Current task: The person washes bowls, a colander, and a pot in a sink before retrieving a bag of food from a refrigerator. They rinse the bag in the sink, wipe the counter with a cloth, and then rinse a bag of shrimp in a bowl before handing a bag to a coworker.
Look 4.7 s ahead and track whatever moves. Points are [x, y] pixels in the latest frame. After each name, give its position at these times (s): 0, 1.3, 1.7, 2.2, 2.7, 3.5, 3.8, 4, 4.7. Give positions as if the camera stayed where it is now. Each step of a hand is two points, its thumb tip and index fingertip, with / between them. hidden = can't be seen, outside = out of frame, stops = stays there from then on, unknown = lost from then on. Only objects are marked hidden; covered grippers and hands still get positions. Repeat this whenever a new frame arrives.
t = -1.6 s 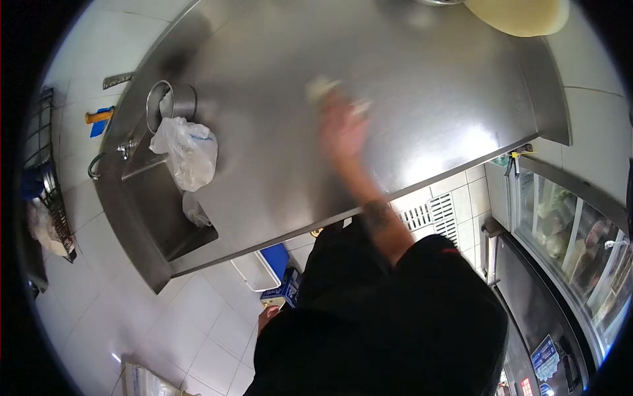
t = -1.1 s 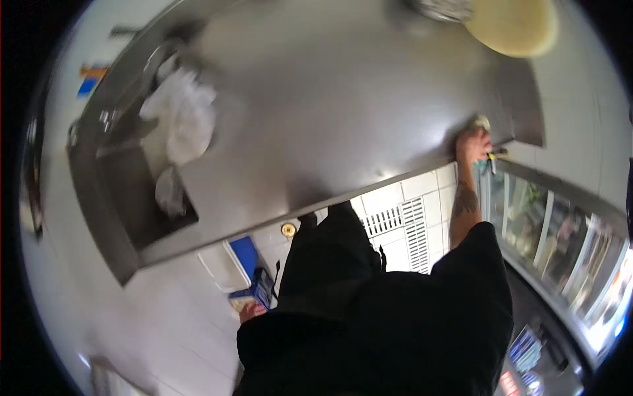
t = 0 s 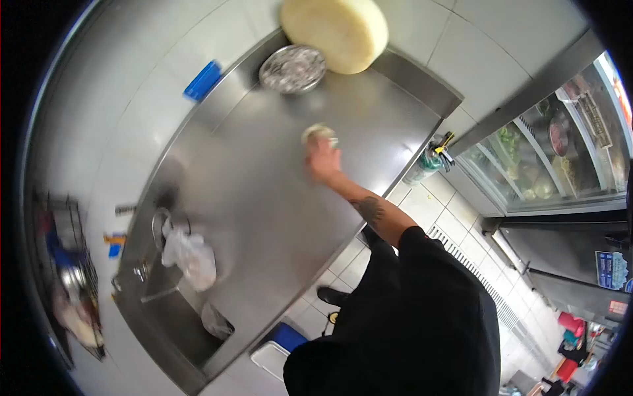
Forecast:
pale wiping cloth: [318, 136] [355, 186] [221, 340] [183, 312] [177, 293] [168, 279] [163, 285] [161, 277] [161, 275]
chrome faucet handle: [140, 271] [140, 271] [140, 271] [140, 271] [138, 270] [129, 287] stops
left hand: [299, 337]/[303, 336] [340, 390]/[341, 387] [351, 380]/[352, 377] [232, 380]/[233, 379] [143, 271]/[139, 271] [140, 284]/[143, 281] [144, 292]/[149, 286] [143, 282]/[147, 277] [149, 287]/[143, 281]
right hand: [313, 155]/[315, 137] [344, 199]/[348, 186] [222, 350]/[216, 343] [170, 317]/[173, 312] [156, 288]/[154, 286] [163, 281]/[161, 274] [147, 290]/[144, 285] [146, 290]/[147, 283] [145, 271]/[146, 274]

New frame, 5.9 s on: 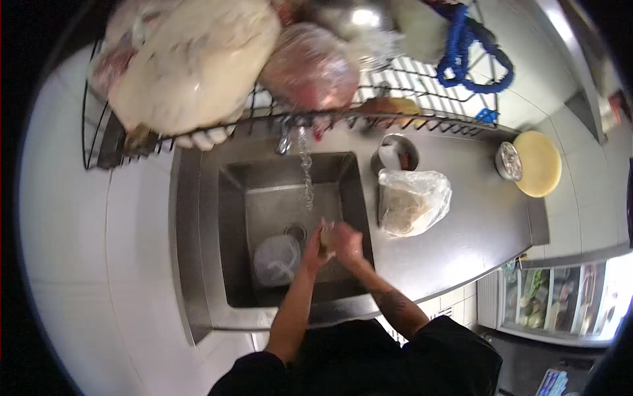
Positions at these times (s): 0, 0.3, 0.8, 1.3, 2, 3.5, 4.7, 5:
pale wiping cloth: [327, 239] [495, 139] [423, 97] stops
large steel bowl: hidden hidden hidden hidden [436, 282] hidden [471, 321] [500, 327]
left hand: [316, 225]/[330, 223] [315, 191]/[323, 193] [307, 157]/[312, 158] [338, 170]/[338, 168] [459, 274]/[460, 270] [407, 270]/[405, 271] [445, 304]/[444, 307] [446, 336]/[443, 335]
right hand: [336, 233]/[335, 230] [529, 165]/[534, 147] [446, 191]/[446, 182] [460, 282]/[460, 280] [439, 307]/[436, 306] [411, 278]/[411, 276] [478, 347]/[479, 346] [507, 350]/[510, 348]

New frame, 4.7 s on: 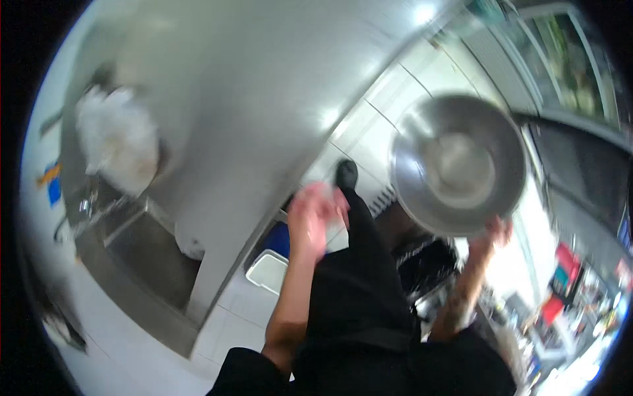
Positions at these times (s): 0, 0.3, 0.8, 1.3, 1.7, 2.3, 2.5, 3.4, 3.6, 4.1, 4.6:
large translucent plastic bag: [119, 139] [119, 139] [119, 139] [119, 139] [119, 139] [106, 230] [122, 259] [150, 254] [146, 248] [121, 254] [92, 281]
clear bag of pale food: hidden hidden hidden hidden hidden hidden hidden [166, 228] [162, 213] [151, 216] [168, 189]
large steel bowl: [458, 165] [513, 222] [101, 355] [149, 200] [145, 194] [145, 194] [145, 194] [145, 194] [145, 194] [145, 194] [151, 201]
left hand: [318, 197]/[328, 198] [300, 314]/[299, 308] [180, 328]/[180, 323] [159, 312]/[161, 311] [66, 219]/[56, 207] [60, 237]/[72, 241] [74, 256]/[85, 259] [111, 299]/[111, 299] [104, 297]/[106, 297] [90, 271]/[96, 281] [75, 294]/[84, 305]
right hand: [499, 216]/[504, 208] [554, 267]/[567, 247] [114, 363]/[96, 354] [166, 181]/[166, 174] [132, 240]/[136, 235] [89, 246]/[84, 242] [98, 248]/[94, 250] [141, 201]/[142, 197] [147, 188]/[148, 183] [115, 241]/[114, 233] [114, 207]/[114, 200]

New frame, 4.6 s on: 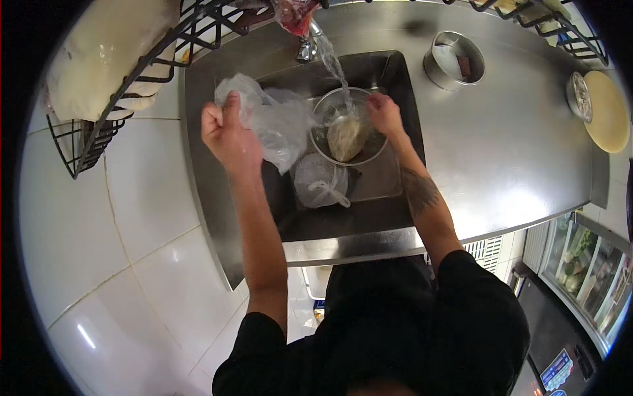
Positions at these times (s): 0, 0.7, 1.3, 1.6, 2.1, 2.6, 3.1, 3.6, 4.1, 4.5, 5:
large translucent plastic bag: [269, 119] [485, 254] [436, 328] hidden hidden hidden hidden hidden hidden hidden hidden
clear bag of pale food: [346, 137] [346, 137] [346, 137] [346, 137] [350, 128] [347, 128] [364, 132] [369, 127] [357, 124] [387, 156] [459, 182]
left hand: [238, 95]/[230, 126] [441, 254]/[445, 242] [351, 137]/[351, 133] [348, 94]/[348, 93] [344, 108]/[341, 105] [342, 106]/[337, 110] [361, 114]/[359, 112] [368, 109]/[362, 112] [359, 117]/[346, 122] [400, 146]/[377, 148] [483, 160]/[474, 163]
right hand: [367, 105]/[369, 99] [496, 288]/[499, 282] [441, 340]/[439, 338] [427, 341]/[425, 339] [401, 355]/[399, 353] [388, 361]/[387, 358] [398, 351]/[396, 347] [401, 348]/[400, 344] [419, 332]/[419, 328] [439, 308]/[438, 302] [444, 294]/[444, 289]

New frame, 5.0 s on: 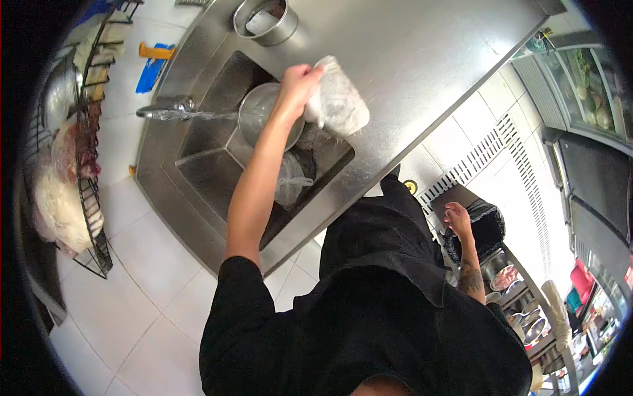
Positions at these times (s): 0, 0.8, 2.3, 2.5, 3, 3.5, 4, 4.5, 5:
white plastic shrimp bag: [290, 181] [283, 176] [247, 163] [245, 149] [257, 151] [258, 163] [273, 156] [257, 146] [254, 134]
left hand: [322, 65]/[317, 75] [289, 176]/[286, 176] [217, 172]/[219, 173] [215, 163]/[219, 163] [216, 178]/[211, 173] [222, 162]/[224, 151] [246, 161]/[248, 153] [222, 143]/[229, 139] [230, 142]/[229, 141]
right hand: [449, 209]/[446, 204] [318, 180]/[317, 175] [226, 162]/[220, 156] [223, 125]/[218, 120] [247, 93]/[248, 90] [249, 135]/[253, 129] [262, 176]/[278, 164] [240, 138]/[244, 136] [213, 127]/[223, 121]

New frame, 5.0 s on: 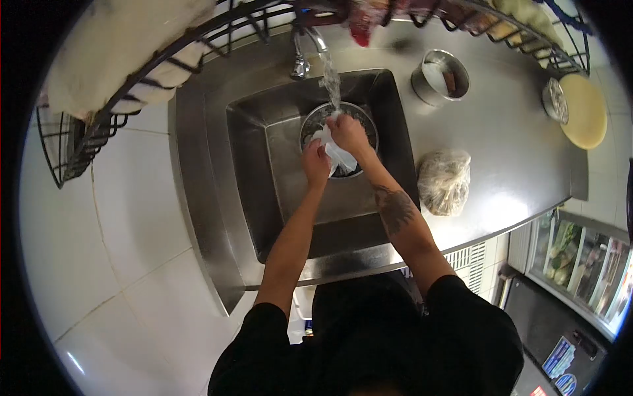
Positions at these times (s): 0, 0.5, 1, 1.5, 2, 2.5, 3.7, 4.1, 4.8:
clear bag of pale food: [444, 182] [444, 182] [444, 182] [444, 182] [444, 182] [444, 182] hidden hidden [582, 319]
white plastic shrimp bag: [335, 148] [329, 120] [295, 160] [296, 197] [367, 245] [478, 336] hidden hidden hidden
left hand: [324, 143]/[321, 140] [309, 131]/[314, 125] [274, 158]/[278, 166] [282, 205]/[279, 207] [293, 236]/[289, 231] [369, 258]/[369, 251] unknown
right hand: [328, 116]/[338, 119] [296, 61]/[307, 65] [308, 182]/[315, 163] [314, 200]/[313, 185] [383, 249]/[387, 232] [475, 344]/[484, 337] unknown

